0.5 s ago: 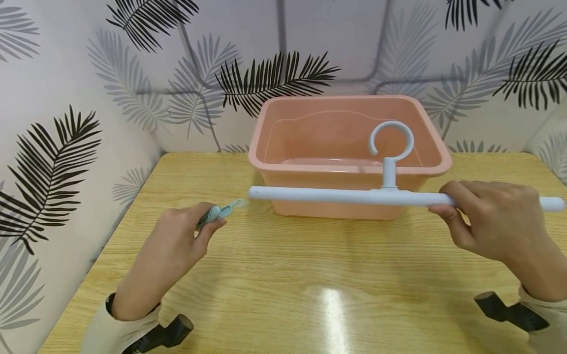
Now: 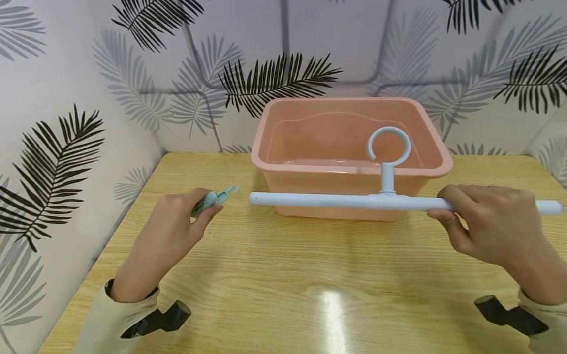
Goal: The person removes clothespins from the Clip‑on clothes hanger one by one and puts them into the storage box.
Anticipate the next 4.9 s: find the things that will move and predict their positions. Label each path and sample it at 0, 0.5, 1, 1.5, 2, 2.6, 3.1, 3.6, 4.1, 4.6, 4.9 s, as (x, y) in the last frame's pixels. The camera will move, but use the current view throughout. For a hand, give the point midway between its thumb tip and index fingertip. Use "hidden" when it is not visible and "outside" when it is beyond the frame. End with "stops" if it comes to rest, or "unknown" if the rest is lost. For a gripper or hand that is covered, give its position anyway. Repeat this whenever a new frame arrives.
light blue clip-on clothes hanger: (387, 202) (386, 202) (385, 204) (384, 204) (383, 205) (384, 205) (384, 207) (383, 207) (380, 209) stops
teal clothespin with hook: (211, 201) (219, 188) (222, 180) (231, 175) (242, 169) (255, 158) (265, 145) (265, 129) (266, 115) (273, 115) (274, 115)
left hand: (224, 209) (228, 199) (232, 193) (239, 188) (248, 182) (259, 172) (268, 159) (267, 147) (265, 134) (273, 131) (274, 131)
right hand: (432, 209) (431, 210) (429, 211) (427, 211) (427, 212) (427, 212) (426, 212) (425, 213) stops

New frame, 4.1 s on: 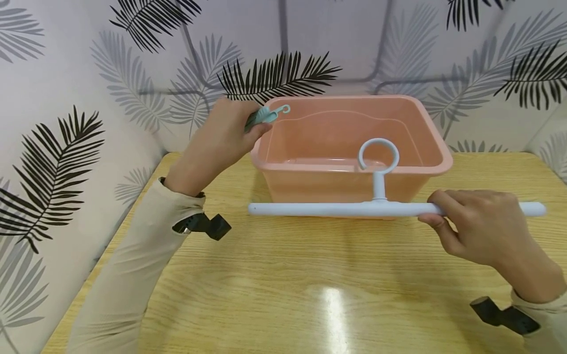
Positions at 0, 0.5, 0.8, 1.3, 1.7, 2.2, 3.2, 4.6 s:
teal clothespin with hook: (265, 115) (272, 114) (272, 114) (276, 114) (283, 113) (292, 112) (305, 110) hidden
left hand: (264, 134) (272, 131) (273, 131) (277, 130) (282, 129) (289, 127) (302, 126) (293, 138)

